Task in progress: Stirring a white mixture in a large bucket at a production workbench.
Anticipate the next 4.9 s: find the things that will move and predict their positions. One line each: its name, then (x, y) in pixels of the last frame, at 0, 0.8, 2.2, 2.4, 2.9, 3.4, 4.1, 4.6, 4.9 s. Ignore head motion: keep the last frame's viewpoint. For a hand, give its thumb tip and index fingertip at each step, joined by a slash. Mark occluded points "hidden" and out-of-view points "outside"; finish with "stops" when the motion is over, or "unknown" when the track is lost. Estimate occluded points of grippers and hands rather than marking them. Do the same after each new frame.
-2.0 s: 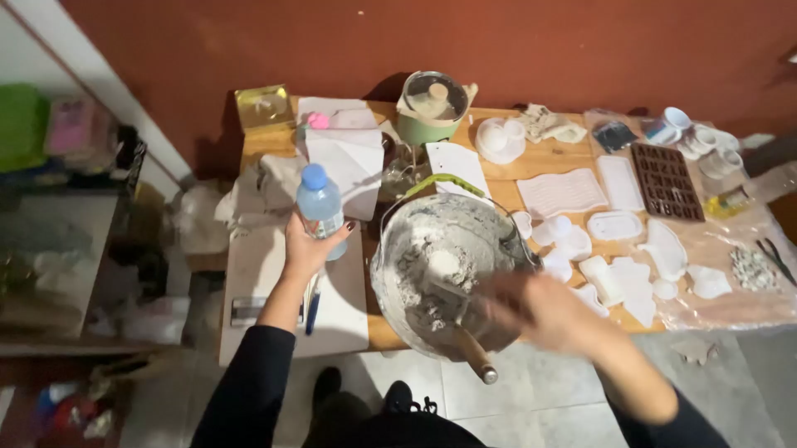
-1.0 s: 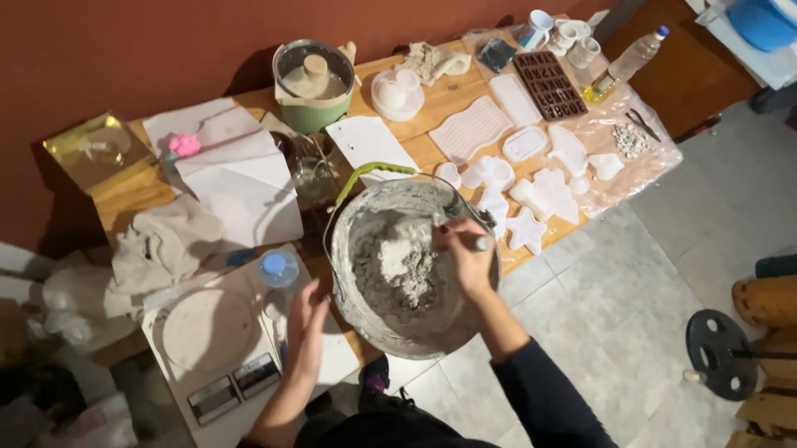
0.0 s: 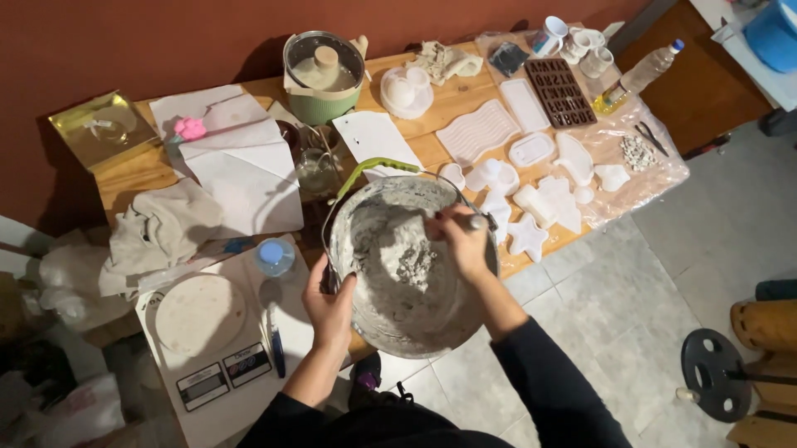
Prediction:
wooden-handled trowel: (441, 225) (478, 277) (443, 290) (416, 295) (404, 213) (388, 282) (391, 234) (452, 281) (416, 233)
right hand: (444, 221)/(443, 224) (496, 267)/(494, 278) (454, 290)/(453, 293) (423, 294)/(422, 296) (408, 202)/(412, 206) (389, 290)/(396, 294) (385, 238)/(389, 238) (465, 290)/(462, 284) (421, 233)/(416, 232)

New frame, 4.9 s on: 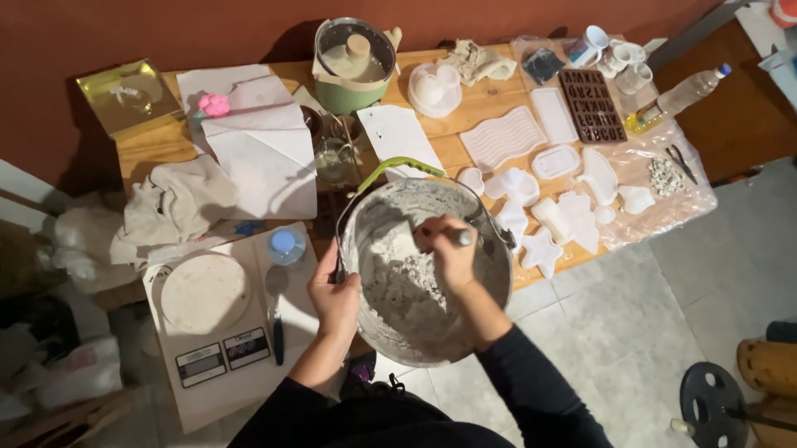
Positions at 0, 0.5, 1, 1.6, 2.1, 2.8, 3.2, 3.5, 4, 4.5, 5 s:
wooden-handled trowel: (431, 236) (482, 263) (460, 236) (487, 302) (426, 258) (453, 294) (442, 230) (425, 276) (439, 226) (459, 296) (461, 234)
right hand: (436, 238)/(431, 235) (503, 261)/(491, 260) (465, 233)/(462, 231) (527, 300)/(528, 308) (436, 242)/(430, 248) (475, 285)/(478, 283) (458, 215)/(457, 222) (445, 272)/(447, 273) (442, 227)/(440, 226) (472, 282)/(473, 292) (487, 213)/(484, 223)

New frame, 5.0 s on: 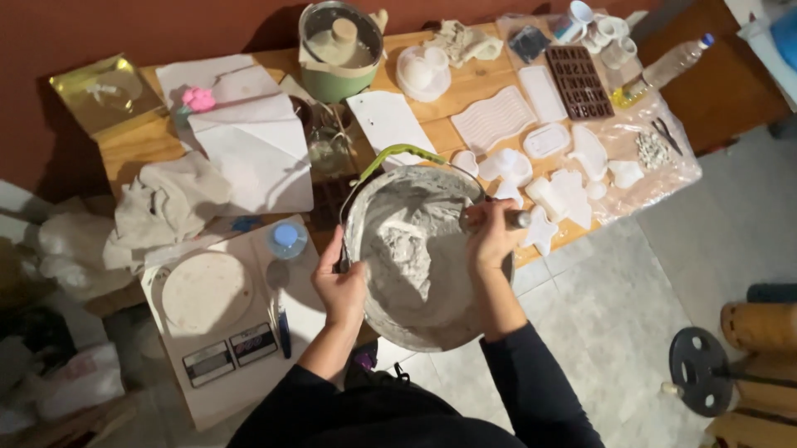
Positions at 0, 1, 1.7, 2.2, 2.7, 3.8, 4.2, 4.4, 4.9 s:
wooden-handled trowel: (471, 219) (455, 233) (445, 229) (446, 288) (430, 209) (465, 232) (484, 264) (437, 243) (447, 235)
large bucket with green handle: (427, 256) (444, 262) (439, 262) (432, 259) (435, 260) stops
right hand: (496, 197)/(494, 207) (464, 220)/(465, 224) (447, 226)/(443, 226) (474, 280)/(471, 286) (435, 189)/(435, 197) (480, 232)/(480, 225) (495, 265)/(496, 268) (447, 239)/(445, 240) (454, 237)/(446, 230)

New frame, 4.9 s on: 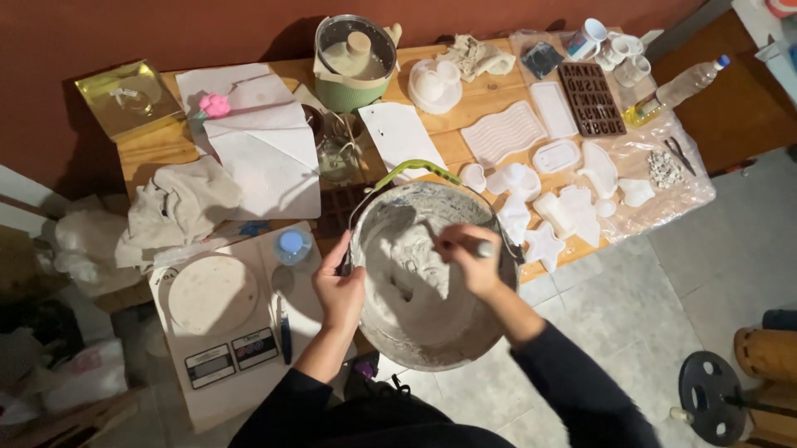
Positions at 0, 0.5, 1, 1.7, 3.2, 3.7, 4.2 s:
wooden-handled trowel: (445, 245) (487, 299) (445, 273) (421, 253) (464, 244) (424, 269) (435, 257)
right hand: (451, 248)/(443, 240) (520, 299)/(508, 289) (452, 266)/(450, 263) (425, 242)/(427, 246) (482, 222)/(485, 228) (421, 260)/(421, 263) (446, 241)/(442, 241)

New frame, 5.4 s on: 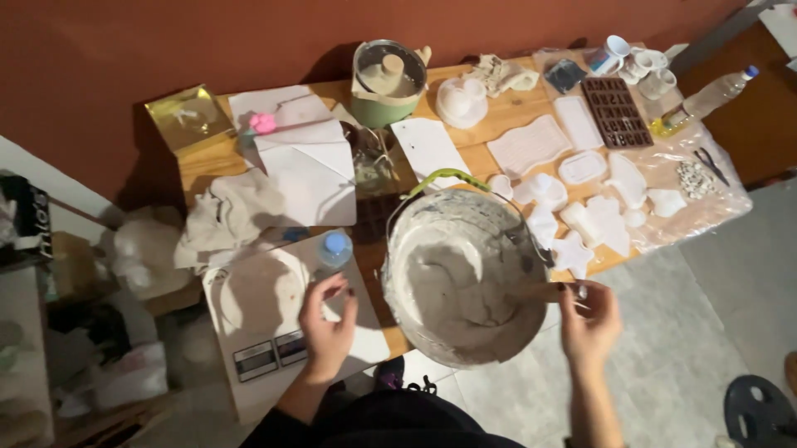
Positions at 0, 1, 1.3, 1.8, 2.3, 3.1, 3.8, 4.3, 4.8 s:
small clear water bottle: (335, 253) (370, 265) (389, 268) (392, 271) (403, 265) (393, 252) (328, 252) stops
blue bottle cap: (335, 243) (445, 227) (535, 256) (548, 273) (532, 269) (445, 255) (328, 242) stops
wooden-handled trowel: (526, 294) (581, 280) (581, 280) (581, 280) (581, 280) (581, 280) (531, 288) (515, 260) (444, 249)
left hand: (352, 296)/(339, 277) (389, 286)/(388, 249) (389, 298)/(391, 259) (381, 295)/(390, 262) (401, 293)/(407, 248) (398, 279)/(408, 227) (354, 256)/(335, 233) (351, 300)/(338, 284) (401, 279)/(395, 262)
right hand: (564, 287)/(577, 284) (454, 241)/(432, 216) (538, 276)/(530, 242) (550, 292)/(541, 258) (534, 290)/(525, 255) (445, 274)/(454, 250) (548, 286)/(552, 276) (525, 251)/(525, 257) (435, 245)/(437, 246)

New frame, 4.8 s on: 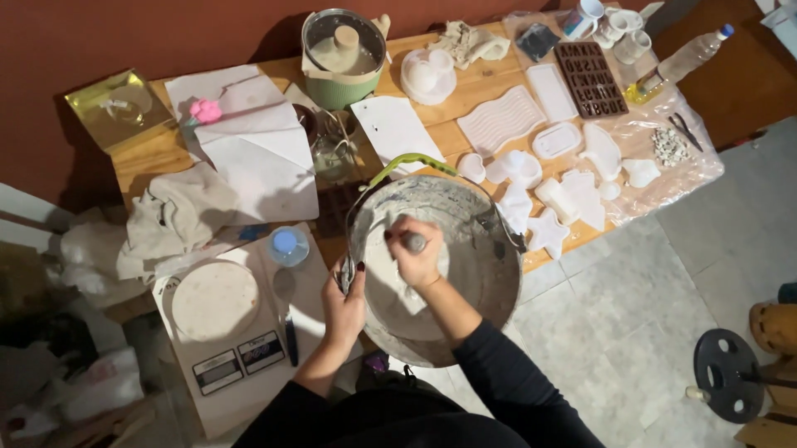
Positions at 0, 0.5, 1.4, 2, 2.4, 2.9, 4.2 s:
wooden-handled trowel: (398, 243) (443, 300) (401, 275) (483, 299) (451, 256) (455, 271) (451, 295)
large bucket with green handle: (433, 270) (436, 267) (442, 270) (429, 275) (421, 271) stops
left hand: (360, 272)/(354, 254) (357, 264)/(355, 249) (359, 268)/(358, 250) (355, 269)/(348, 252) (358, 274)/(345, 250) (351, 270)/(341, 247) (348, 272)/(337, 249)
right hand: (390, 237)/(392, 238) (445, 316)/(441, 319) (389, 282)/(391, 276) (497, 310)/(489, 299) (475, 274)/(475, 268) (474, 302)/(477, 289) (466, 332)/(469, 320)

